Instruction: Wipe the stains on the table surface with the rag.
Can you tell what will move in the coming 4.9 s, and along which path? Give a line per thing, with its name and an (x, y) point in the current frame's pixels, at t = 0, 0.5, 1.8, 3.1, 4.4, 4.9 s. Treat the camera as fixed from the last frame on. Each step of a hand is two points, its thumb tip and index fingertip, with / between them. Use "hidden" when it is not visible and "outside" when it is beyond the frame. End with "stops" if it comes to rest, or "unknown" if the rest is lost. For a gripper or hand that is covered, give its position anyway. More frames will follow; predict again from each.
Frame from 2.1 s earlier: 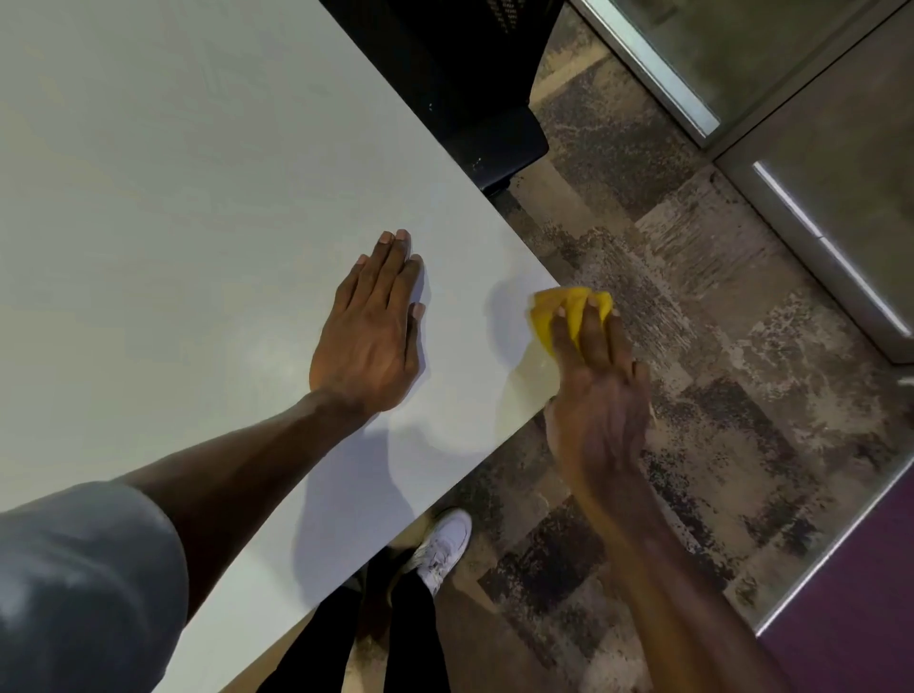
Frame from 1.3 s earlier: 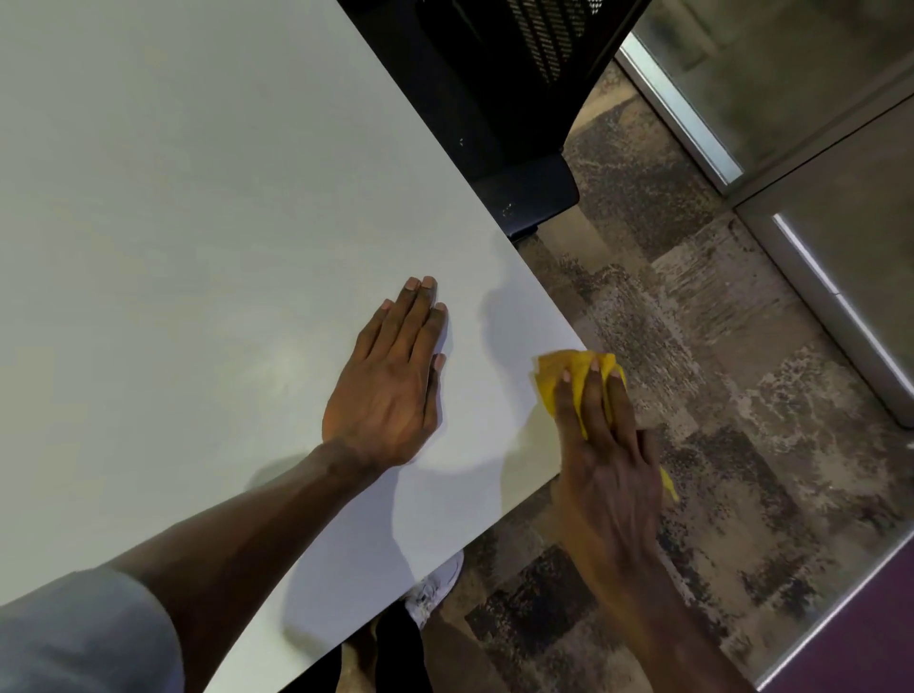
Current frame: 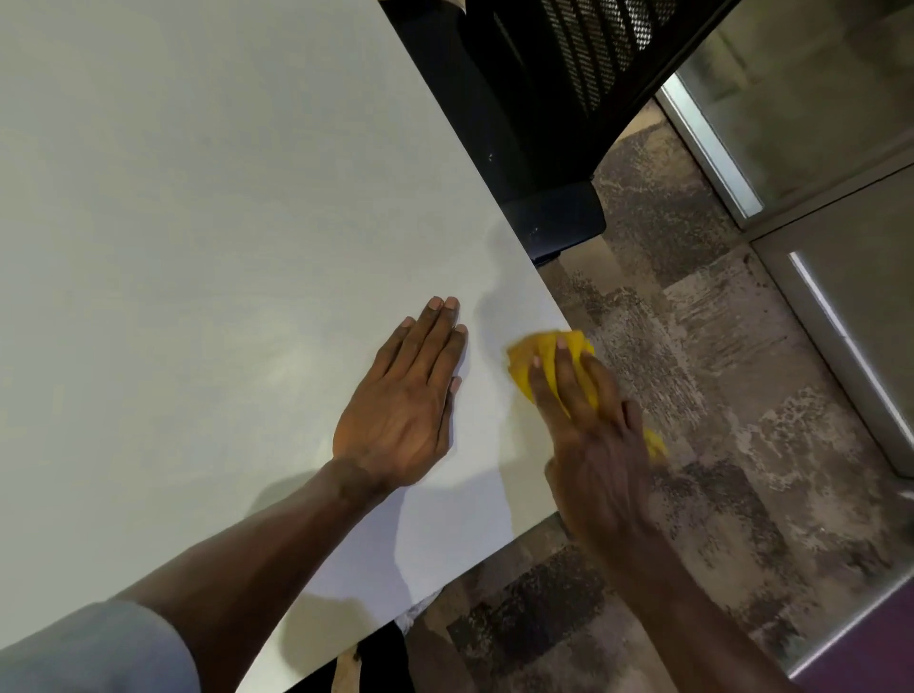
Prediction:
yellow rag: (563, 377) (522, 443) (461, 564) (453, 597) (538, 539) (572, 517)
left hand: (451, 375)/(452, 317) (453, 373)/(453, 317) (459, 380)/(455, 322) (461, 385)/(458, 326) (567, 464)/(548, 387) (563, 460)/(550, 387)
right hand: (585, 443)/(548, 368) (529, 516)/(508, 429) (434, 626)/(450, 541) (420, 650)/(452, 574) (511, 569)/(571, 526) (550, 549)/(608, 505)

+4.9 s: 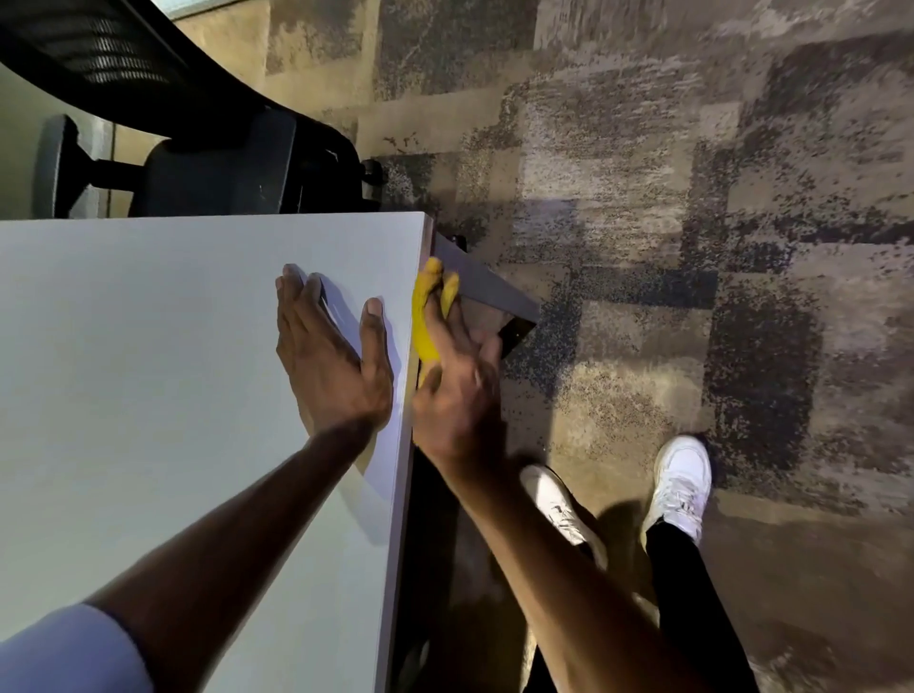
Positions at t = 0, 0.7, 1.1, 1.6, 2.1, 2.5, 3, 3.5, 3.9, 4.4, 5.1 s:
yellow rag: (427, 326) (425, 314) (423, 293) (433, 280) (438, 284) (488, 244) (499, 203) (513, 174) (441, 209) (437, 218) (380, 234)
left hand: (366, 300)/(300, 272) (369, 297)/(305, 269) (367, 300)/(305, 272) (367, 303)/(305, 267) (369, 303)/(304, 267) (363, 304)/(295, 266) (357, 284)/(292, 268) (325, 251)/(289, 297) (323, 259)/(285, 293) stops
right hand: (448, 365)/(442, 283) (451, 340)/(441, 276) (448, 322)/(440, 257) (451, 305)/(443, 247) (453, 301)/(441, 227) (511, 261)/(461, 182) (519, 212)/(458, 161) (547, 163)/(476, 168) (487, 200)/(411, 203) (488, 216)/(412, 210) (408, 232)/(340, 227)

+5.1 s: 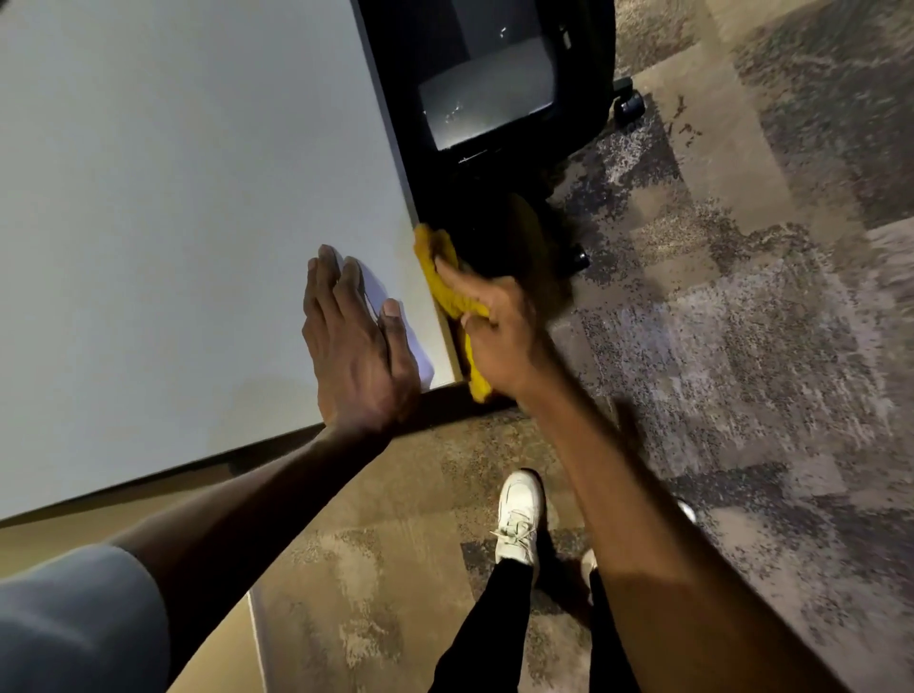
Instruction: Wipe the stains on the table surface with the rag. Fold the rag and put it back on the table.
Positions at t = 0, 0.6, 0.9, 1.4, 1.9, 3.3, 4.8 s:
yellow rag: (456, 300) (472, 399) (436, 252) (454, 353) (457, 345) (338, 436) outside
left hand: (378, 296)/(336, 261) (381, 300)/(338, 257) (380, 299)/(340, 258) (382, 297)/(335, 257) (379, 297)/(332, 257) (214, 366)/(213, 314) outside
right hand: (473, 325)/(440, 257) (500, 429)/(462, 359) (468, 271)/(429, 207) (486, 392)/(446, 316) (480, 368)/(445, 294) (330, 440)/(387, 397) outside

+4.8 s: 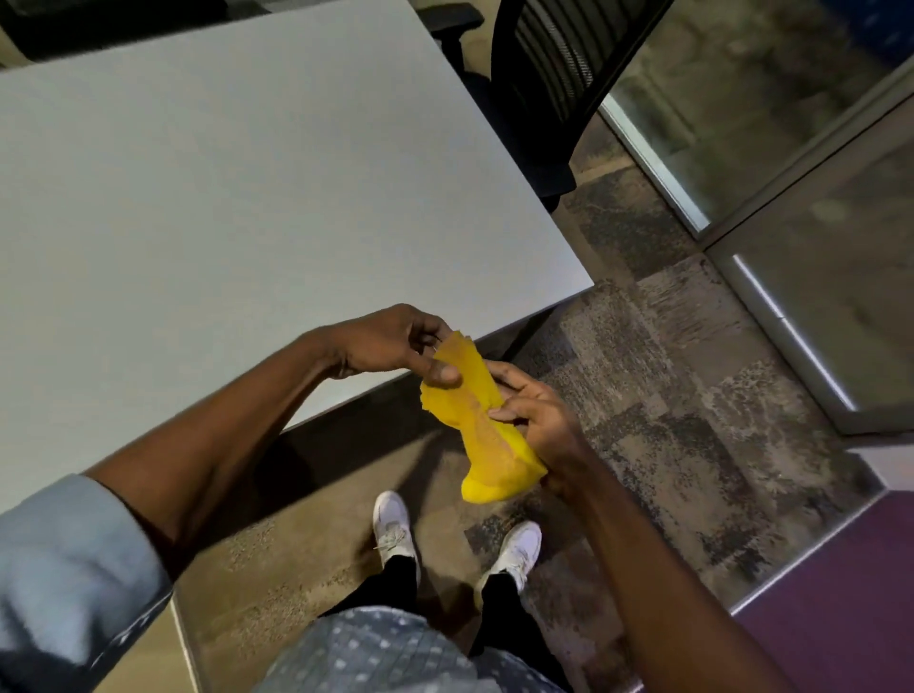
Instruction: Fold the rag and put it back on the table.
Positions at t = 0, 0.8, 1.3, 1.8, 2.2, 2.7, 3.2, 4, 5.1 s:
yellow rag: (478, 419) (443, 318) (443, 308) (361, 322) (167, 309) (32, 304) (6, 255) stops
left hand: (452, 375)/(458, 360) (392, 296)/(385, 279) (389, 300)/(380, 289) (295, 314)/(256, 294) (96, 326)/(76, 302) outside outside outside (8, 295)/outside
right hand: (495, 413)/(475, 372) (499, 338)/(504, 314) (506, 283)/(532, 248) (425, 298)/(421, 247) (242, 303)/(229, 227) (111, 295)/(95, 225) (80, 242)/(62, 184) (58, 252)/(47, 212) (11, 269)/(61, 241)

